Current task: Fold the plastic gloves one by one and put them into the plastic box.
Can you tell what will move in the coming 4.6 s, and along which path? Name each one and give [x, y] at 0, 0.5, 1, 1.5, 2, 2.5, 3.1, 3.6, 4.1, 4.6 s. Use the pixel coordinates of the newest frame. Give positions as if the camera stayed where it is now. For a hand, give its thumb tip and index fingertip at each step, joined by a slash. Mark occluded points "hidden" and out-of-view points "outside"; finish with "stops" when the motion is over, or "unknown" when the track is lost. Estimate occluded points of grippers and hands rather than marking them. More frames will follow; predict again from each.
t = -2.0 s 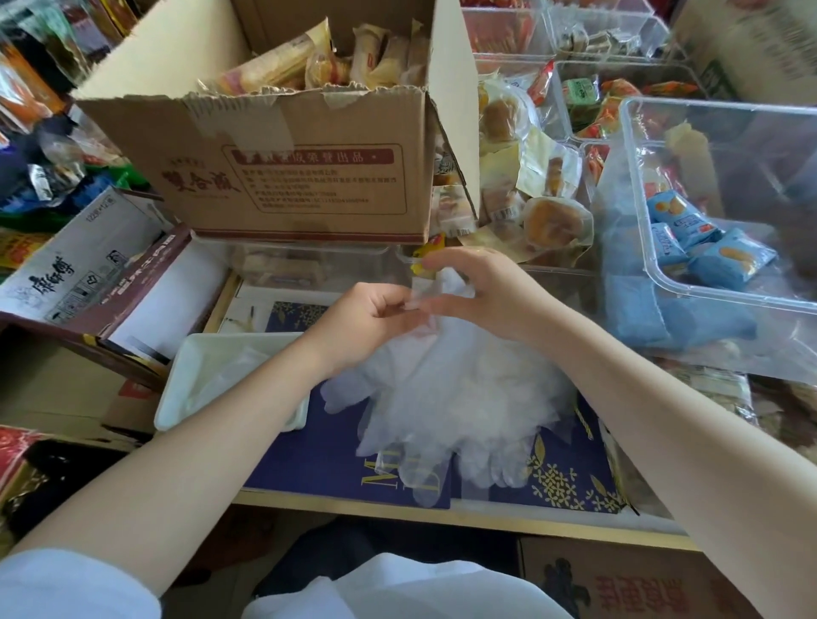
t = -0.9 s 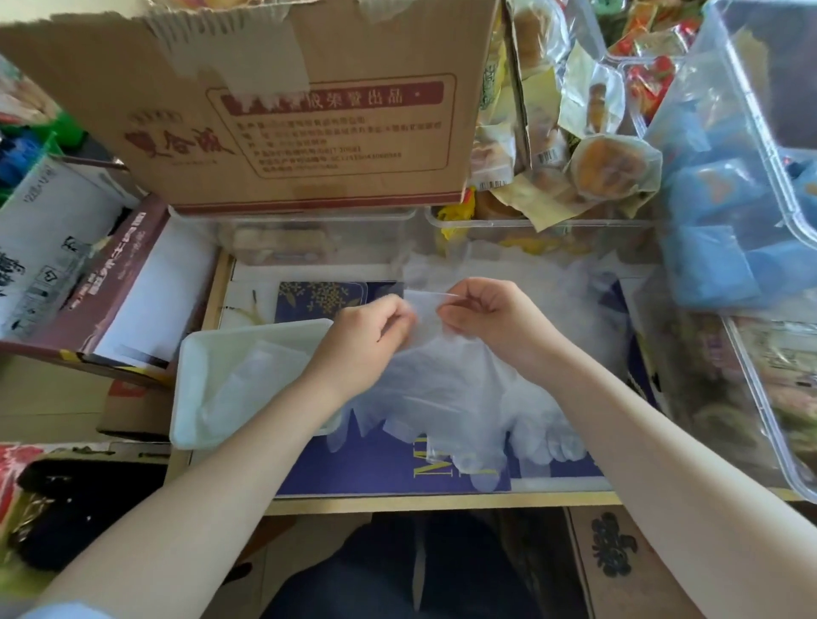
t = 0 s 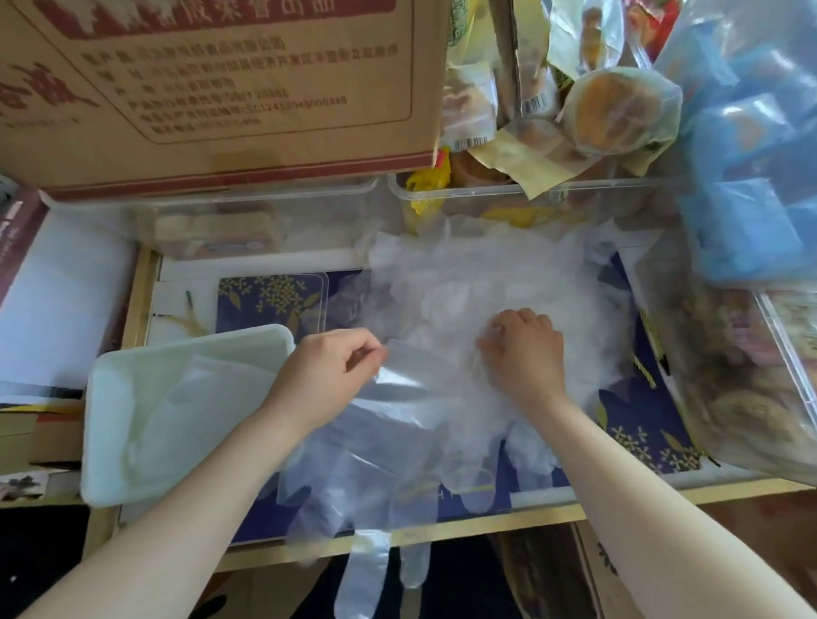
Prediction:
bunch of clear plastic gloves: [370, 447] [422, 436] [423, 432] [431, 415] [388, 415] [333, 409] [417, 395] [387, 393] [380, 406] [373, 395]
clear plastic glove: hidden [493, 343] [515, 346] [504, 327] [454, 337] [456, 359] hidden hidden hidden hidden
left hand: [386, 346]/[375, 369] [462, 360]/[449, 368] [437, 367]/[430, 377] [420, 331]/[428, 343] [390, 353]/[367, 368] [324, 285]/[315, 309] [392, 268]/[409, 272] [409, 303]/[407, 281] [338, 319]/[367, 327] [296, 275]/[311, 291]
right hand: [488, 336]/[498, 330] [467, 335]/[480, 317] [487, 305]/[489, 312] [533, 279]/[509, 295] [499, 272]/[462, 210] [438, 271]/[456, 275] [416, 264]/[421, 281] [422, 313]/[378, 280] [481, 301]/[455, 240] [434, 299]/[496, 170]

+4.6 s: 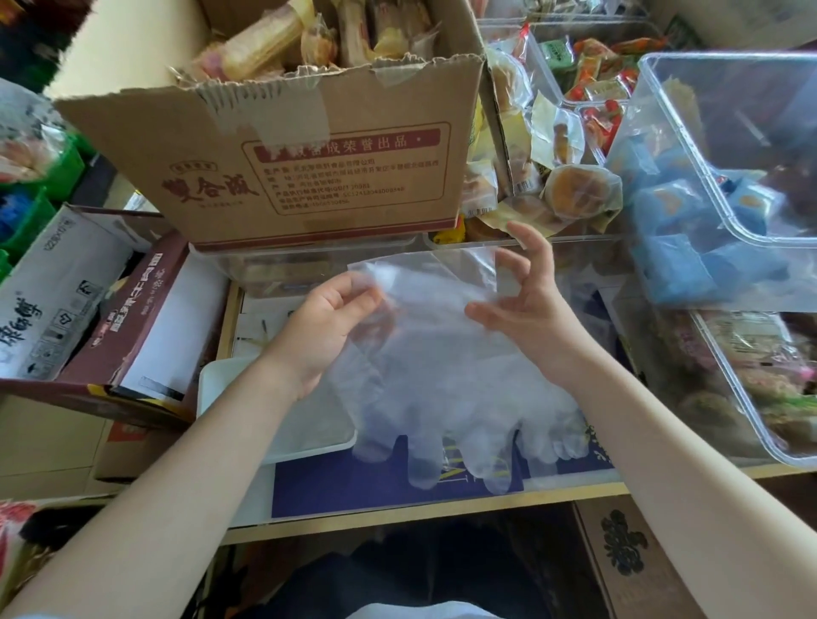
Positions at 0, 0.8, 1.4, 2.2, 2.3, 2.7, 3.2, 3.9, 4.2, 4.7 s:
bunch of clear plastic gloves: [428, 364] [426, 348] [439, 331] [408, 389] [397, 398] [403, 421] [492, 403] [533, 380] [464, 377] [461, 321]
clear plastic glove: hidden hidden hidden hidden hidden hidden [545, 348] [588, 301] [573, 298] [600, 378]
left hand: [380, 290]/[393, 296] [377, 287]/[390, 287] [381, 367]/[388, 349] [368, 304]/[381, 313] [375, 318]/[376, 337] [409, 352]/[419, 355] [508, 327]/[520, 329] [516, 299]/[532, 295] [430, 292]/[446, 303] [433, 251]/[446, 258]
right hand: [464, 304]/[499, 228] [442, 283]/[448, 297] [482, 271]/[476, 290] [468, 411]/[478, 415] [493, 388]/[495, 379] [544, 373]/[552, 367] [565, 321]/[567, 322] [611, 269]/[585, 273] [612, 239]/[606, 241] [619, 276]/[612, 286]

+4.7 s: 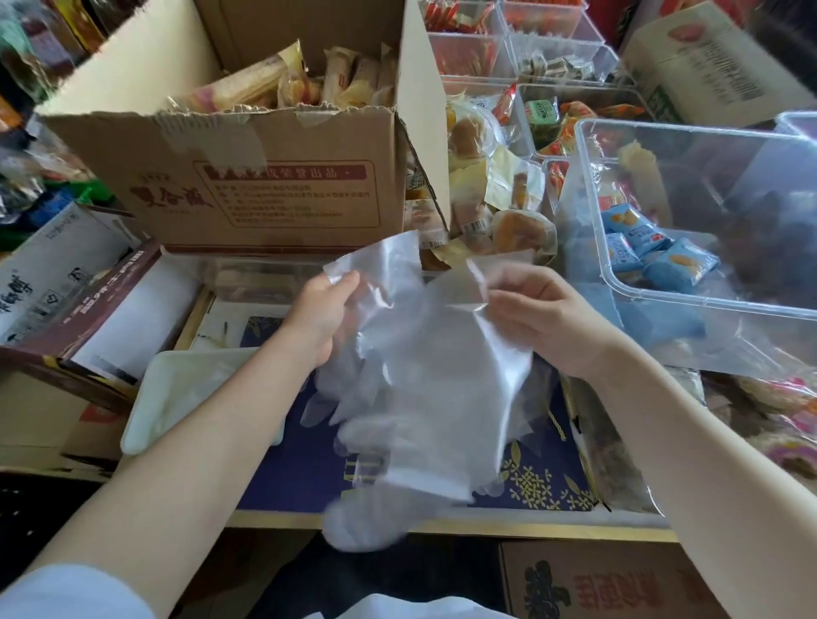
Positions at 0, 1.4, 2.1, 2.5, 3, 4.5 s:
bunch of clear plastic gloves: [377, 338] [431, 359] [408, 364] [347, 385] [344, 420] [373, 351]
clear plastic glove: hidden hidden hidden hidden [454, 406] [482, 340]
left hand: [357, 271]/[368, 279] [403, 323]/[411, 314] [360, 298]/[371, 313] [326, 304]/[328, 320] [359, 351]/[358, 363] [318, 266]/[324, 293]
right hand: [469, 304]/[471, 313] [465, 304]/[467, 314] [431, 342]/[437, 321] [462, 393]/[463, 381] [487, 378]/[490, 389] [518, 270]/[520, 282]

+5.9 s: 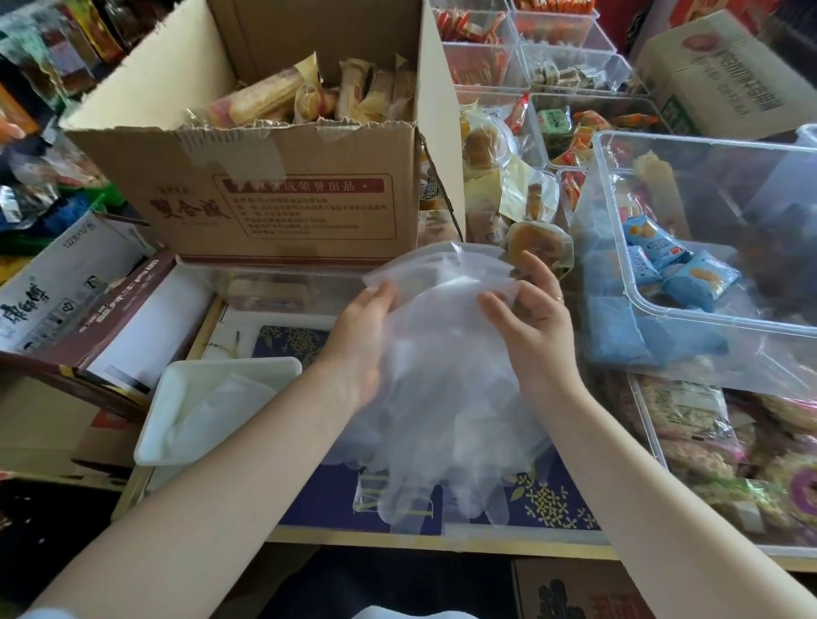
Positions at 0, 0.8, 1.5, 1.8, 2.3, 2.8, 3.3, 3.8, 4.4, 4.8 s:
bunch of clear plastic gloves: [440, 370] [453, 355] [461, 368] [438, 395] [374, 407] [376, 442] [388, 426] [393, 395] [354, 355] [369, 330]
clear plastic glove: hidden hidden hidden hidden hidden [464, 416] [467, 398] [457, 363] [460, 353] [444, 330]
left hand: [396, 279]/[413, 282] [417, 306]/[430, 299] [418, 337]/[419, 341] [401, 347]/[404, 353] [340, 328]/[340, 350] [391, 370]/[388, 380] [438, 368]/[427, 385] [401, 333]/[403, 352] [306, 289]/[317, 298] [329, 281]/[342, 288]
right hand: [474, 293]/[479, 307] [506, 273]/[514, 277] [508, 288]/[496, 318] [470, 323]/[485, 356] [429, 451]/[434, 452] [475, 393]/[478, 397] [459, 363]/[465, 366] [485, 340]/[472, 339] [515, 285]/[502, 289] [472, 283]/[458, 309]

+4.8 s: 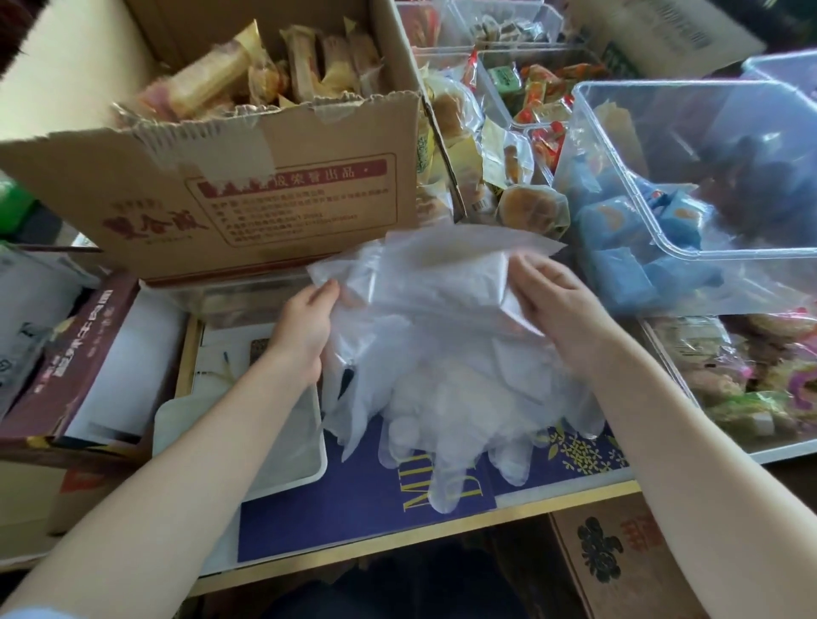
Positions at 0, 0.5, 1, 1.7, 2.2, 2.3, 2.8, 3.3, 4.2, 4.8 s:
bunch of clear plastic gloves: [389, 325] [413, 365] [422, 363] [433, 386] [424, 416] [425, 417] [431, 392] [433, 394] [400, 420] [435, 428]
left hand: [335, 281]/[352, 286] [392, 279]/[412, 287] [391, 287]/[417, 287] [384, 322]/[396, 325] [386, 340]/[401, 363] [406, 356]/[407, 365] [400, 345]/[414, 341] [389, 368]/[389, 366] [397, 345]/[395, 357] [454, 360]/[461, 367]
right hand: [506, 259]/[501, 288] [453, 295]/[460, 305] [447, 305]/[451, 305] [485, 308]/[488, 322] [467, 360]/[468, 372] [467, 358]/[469, 370] [452, 364]/[446, 362] [457, 353]/[451, 358] [477, 376]/[494, 363] [487, 346]/[490, 350]

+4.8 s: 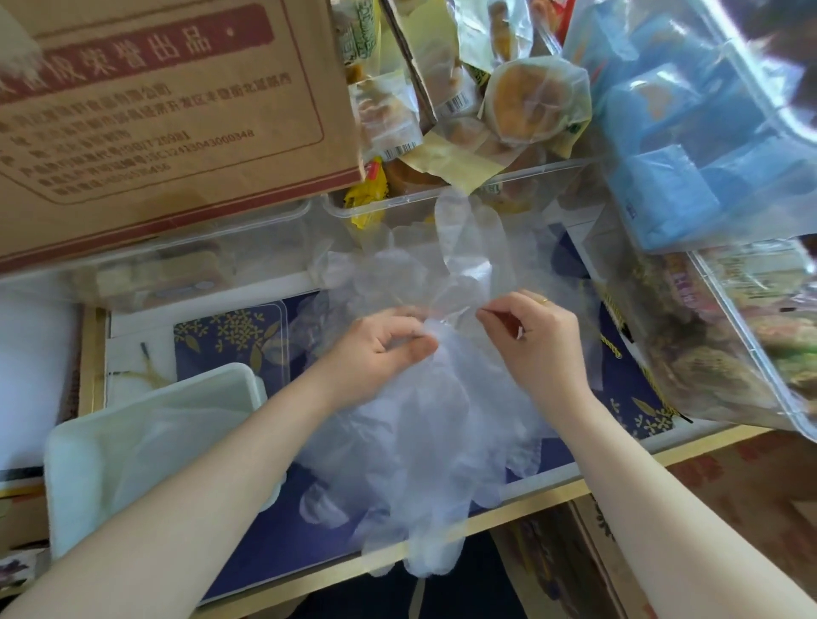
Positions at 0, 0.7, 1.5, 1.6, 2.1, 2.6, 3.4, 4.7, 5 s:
bunch of clear plastic gloves: [415, 434] [398, 435] [358, 410] [357, 410] [312, 327] [388, 390] [404, 436] [418, 418] [415, 414]
left hand: [434, 340]/[444, 343] [391, 336]/[398, 348] [317, 314]/[297, 347] [313, 310]/[294, 344] [229, 235]/[244, 270] [317, 249]/[351, 255] [347, 316]/[357, 327] [400, 327]/[381, 306] [398, 318]/[407, 313]
right hand: [479, 310]/[483, 314] [467, 354]/[488, 342] [483, 367]/[459, 319] [498, 342]/[472, 317] [478, 282]/[449, 289] [381, 250]/[388, 258] [412, 327]/[418, 337] [413, 309]/[416, 322] [418, 317]/[407, 321]

